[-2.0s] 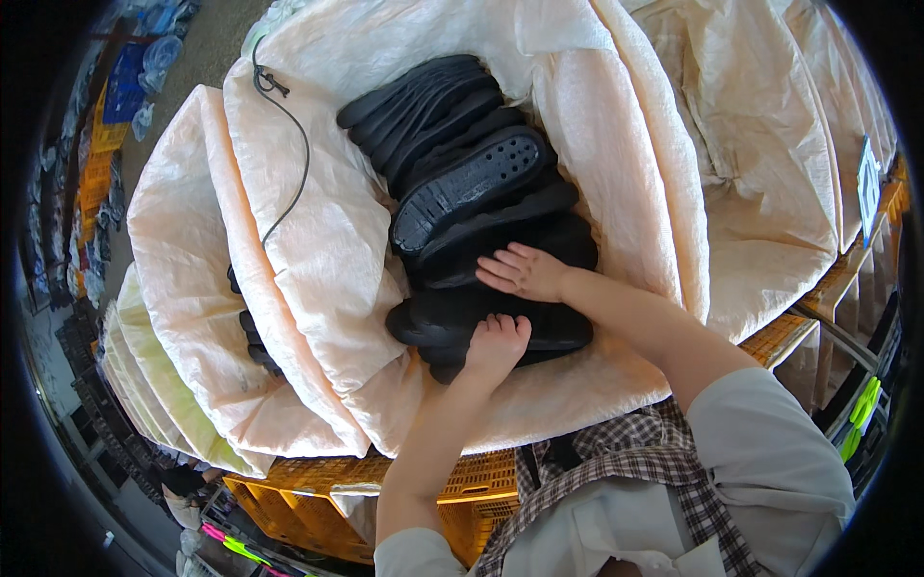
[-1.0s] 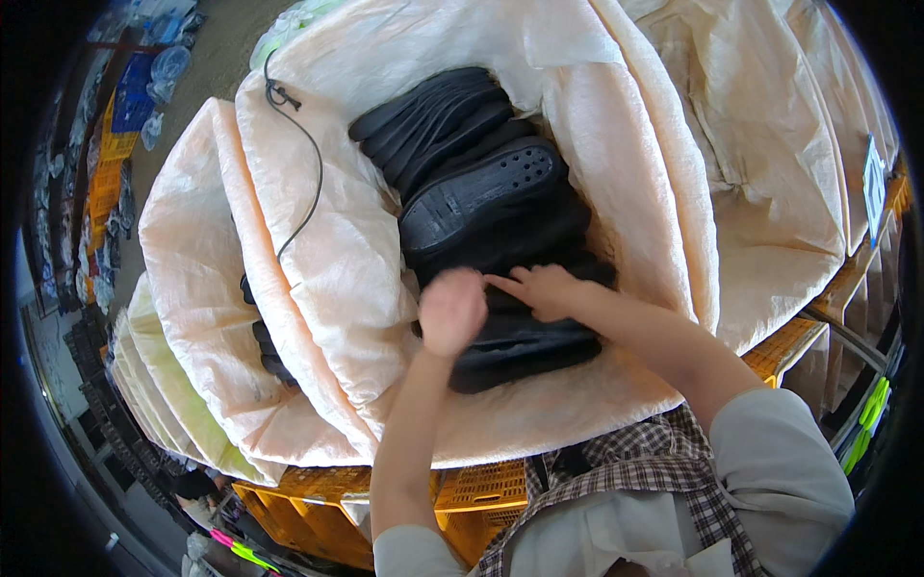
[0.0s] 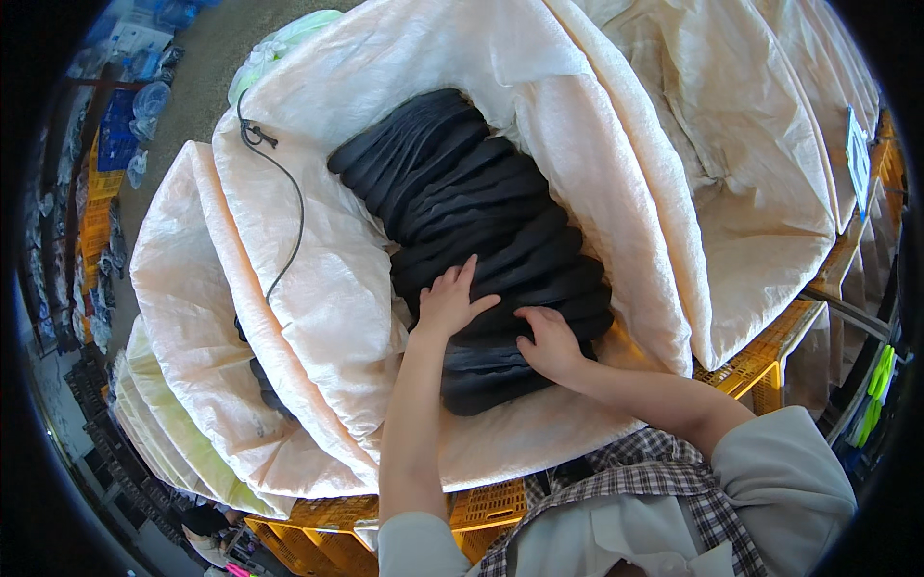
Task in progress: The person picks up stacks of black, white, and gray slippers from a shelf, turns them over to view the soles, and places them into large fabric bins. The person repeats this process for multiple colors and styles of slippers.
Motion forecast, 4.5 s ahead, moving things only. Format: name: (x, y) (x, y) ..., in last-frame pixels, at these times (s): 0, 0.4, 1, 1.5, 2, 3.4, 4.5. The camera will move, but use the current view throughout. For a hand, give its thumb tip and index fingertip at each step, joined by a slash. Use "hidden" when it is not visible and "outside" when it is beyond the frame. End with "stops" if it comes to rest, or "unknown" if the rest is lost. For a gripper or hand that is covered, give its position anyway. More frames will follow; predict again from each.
pile of black slipper soles: (487, 267) (482, 258) (491, 260) (481, 256) (477, 261) (472, 313) (472, 313)
left hand: (490, 299)/(470, 262) (505, 286)/(488, 258) (465, 209)/(443, 190) (429, 168)/(398, 141) (414, 161)/(394, 149) (543, 475)/(551, 454) (603, 464)/(598, 441)
right hand: (522, 340)/(519, 310) (511, 293)/(510, 265) (497, 308)/(511, 283) (491, 312)/(499, 276) (489, 313)/(496, 278) (582, 514)/(593, 488) outside

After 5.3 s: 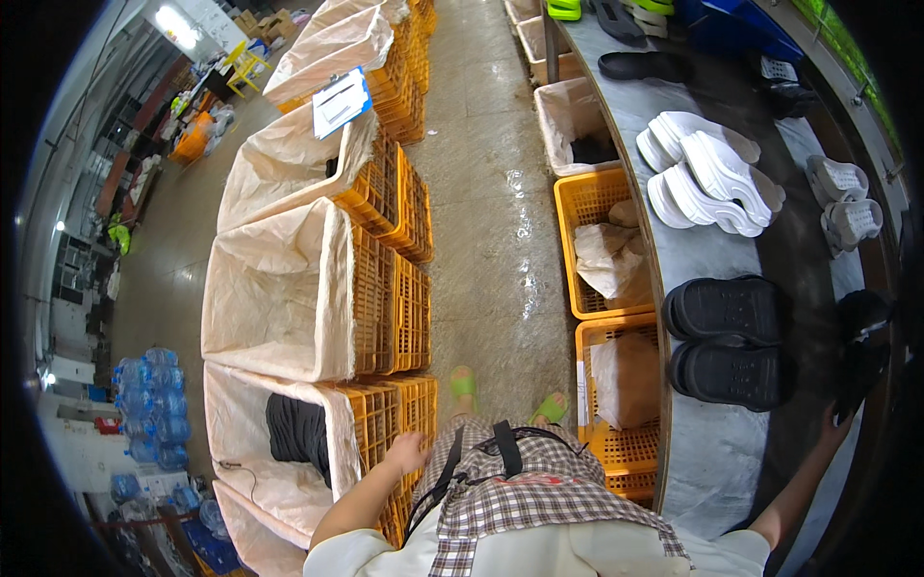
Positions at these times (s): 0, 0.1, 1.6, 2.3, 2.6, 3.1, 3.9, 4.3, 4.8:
stack of black slipper soles: (859, 375) (858, 385) (400, 201) (413, 243) (403, 238) (434, 259) (434, 263) (433, 260) (442, 276)
left hand: (430, 450)/(424, 438) (431, 436)/(426, 423) (406, 212)/(444, 204) (423, 214)/(457, 222) (426, 238)/(470, 244) (435, 230)/(471, 242) (430, 236)/(461, 239) (395, 220)/(451, 224) (434, 247)/(457, 232)
right hand: (851, 408)/(846, 405) (846, 423)/(840, 418) (375, 282)/(474, 220) (457, 265)/(474, 251) (443, 278)/(493, 243) (421, 299)/(492, 254) (474, 301)/(529, 269) (538, 305)/(483, 270) (479, 309)/(512, 271)

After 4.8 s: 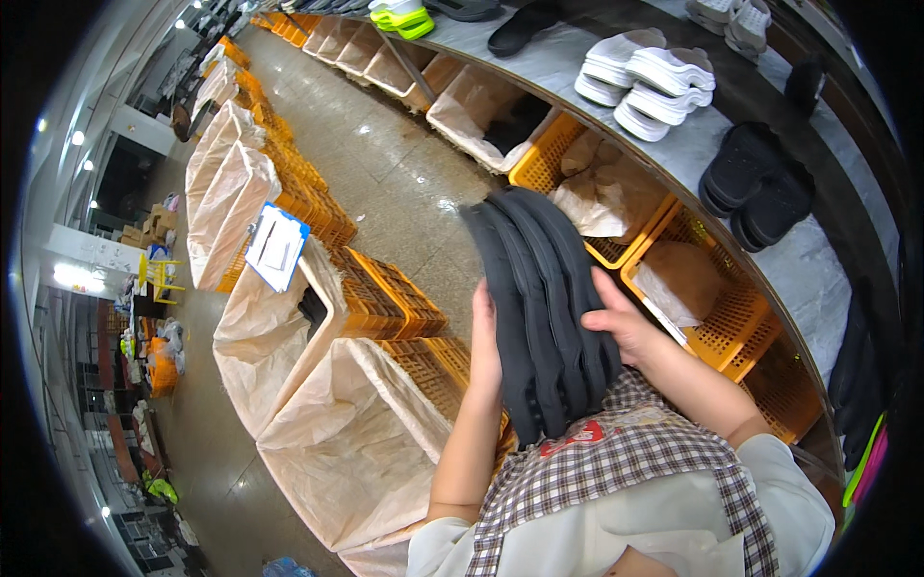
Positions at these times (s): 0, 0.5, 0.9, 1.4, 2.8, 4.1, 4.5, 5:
stack of black slipper soles: (546, 310) (516, 320) (504, 327) (526, 324) (283, 347) (300, 341) (300, 342) (292, 334)
left hand: (506, 295)/(506, 269) (462, 317)/(480, 323) (452, 323)/(474, 335) (483, 306)/(458, 300) (293, 372)/(275, 362) (321, 350)/(318, 348) (321, 355)/(317, 351) (315, 330)/(316, 327)
right hand: (593, 311)/(574, 265) (619, 283)/(556, 288) (613, 277)/(552, 291) (546, 295)/(523, 279) (468, 275)/(474, 273) (494, 267)/(504, 264) (502, 263)/(512, 261) (482, 279)/(491, 275)

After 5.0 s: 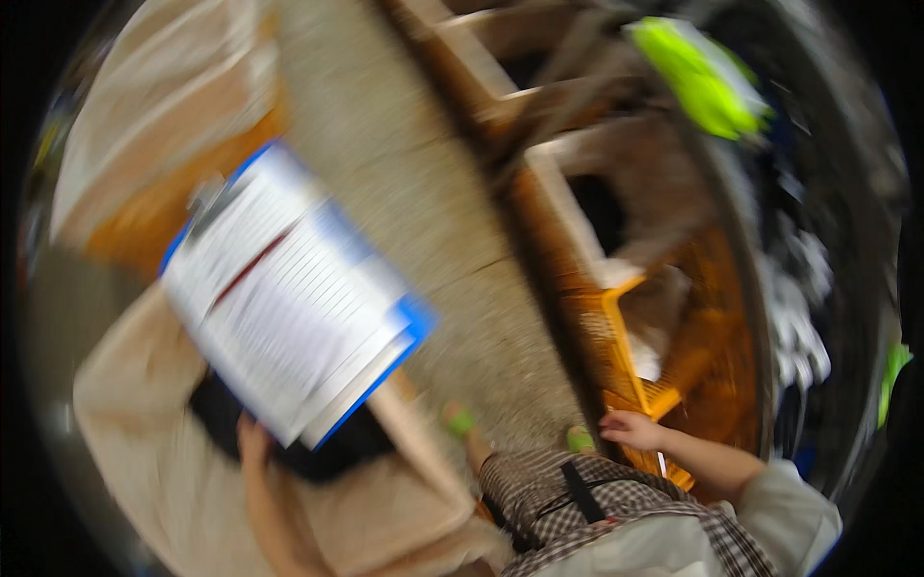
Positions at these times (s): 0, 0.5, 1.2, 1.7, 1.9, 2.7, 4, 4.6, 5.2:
stack of black slipper soles: (819, 331) (819, 331) (803, 346) (793, 356) (808, 377) (796, 451) (733, 523) stops
left hand: (264, 411)/(259, 399) (290, 491)/(231, 446) (689, 514)/(705, 485) (687, 515)/(695, 486) (695, 497)/(697, 471) (796, 485)/(792, 449) (702, 533)/(723, 509) (720, 528)/(735, 501) (735, 521)/(727, 501)
right hand: (606, 435)/(604, 426) (785, 389)/(795, 377) (803, 342)/(795, 337) (810, 356)/(805, 347) (811, 405)/(808, 398) (768, 508)/(787, 476) (787, 478)/(773, 460) (777, 501)/(756, 474) (761, 509)/(747, 471)

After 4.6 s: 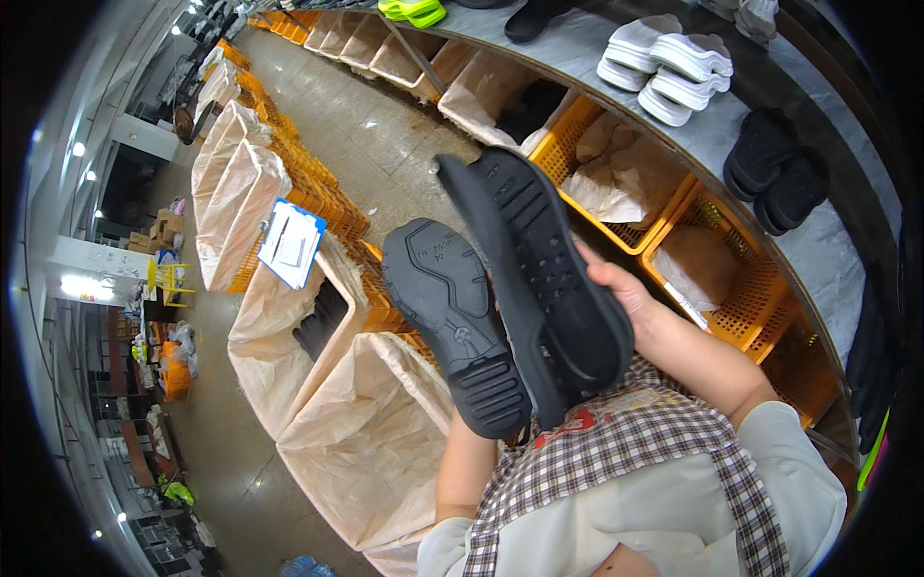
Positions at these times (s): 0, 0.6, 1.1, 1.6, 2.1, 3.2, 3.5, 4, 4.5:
stack of black slipper soles: (513, 303) (524, 300) (523, 315) (553, 317) (557, 308) (280, 366) (314, 382) (327, 371) hidden
left hand: (449, 296)/(489, 269) (485, 295)/(489, 273) (461, 301)/(489, 273) (515, 294)/(547, 280) (554, 276)/(584, 268) (280, 368)/(252, 368) (320, 377)/(295, 374) (322, 379)/(307, 383) unknown
right hand: (588, 269)/(538, 235) (579, 291)/(554, 240) (598, 285)/(547, 256) (587, 314)/(568, 260) (606, 301)/(595, 248) (501, 281)/(501, 274) (521, 280)/(526, 275) (475, 288)/(483, 281) (527, 88)/(525, 71)

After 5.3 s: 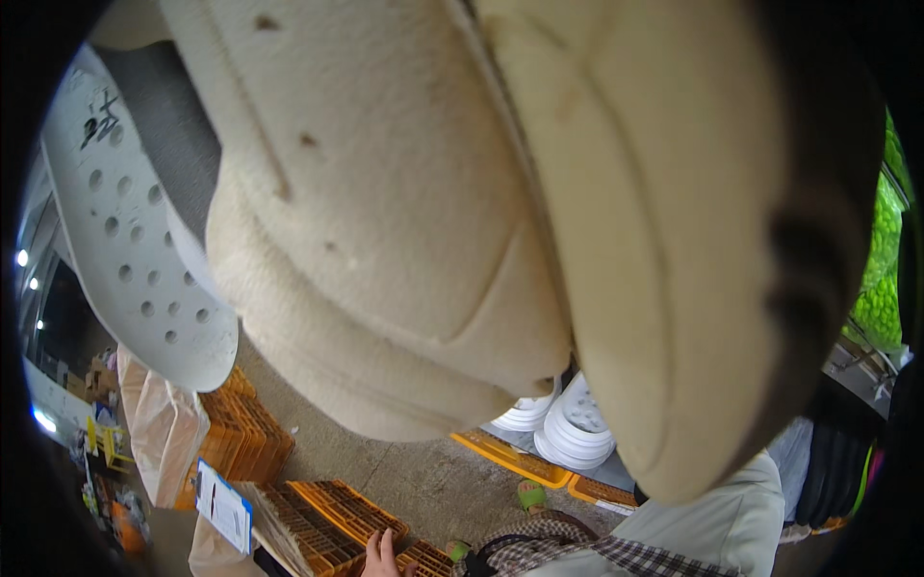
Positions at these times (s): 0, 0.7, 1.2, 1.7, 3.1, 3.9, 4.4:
stack of white slipper soles: (693, 220) (705, 283) (330, 545) outside outside outside outside
left hand: (413, 561)/(385, 528) outside/(391, 549) outside/(311, 549) outside/(323, 572) outside outside/(311, 573) outside
right hand: (684, 218)/(681, 221) (752, 317)/(723, 305) outside/(406, 561) outside outside outside outside

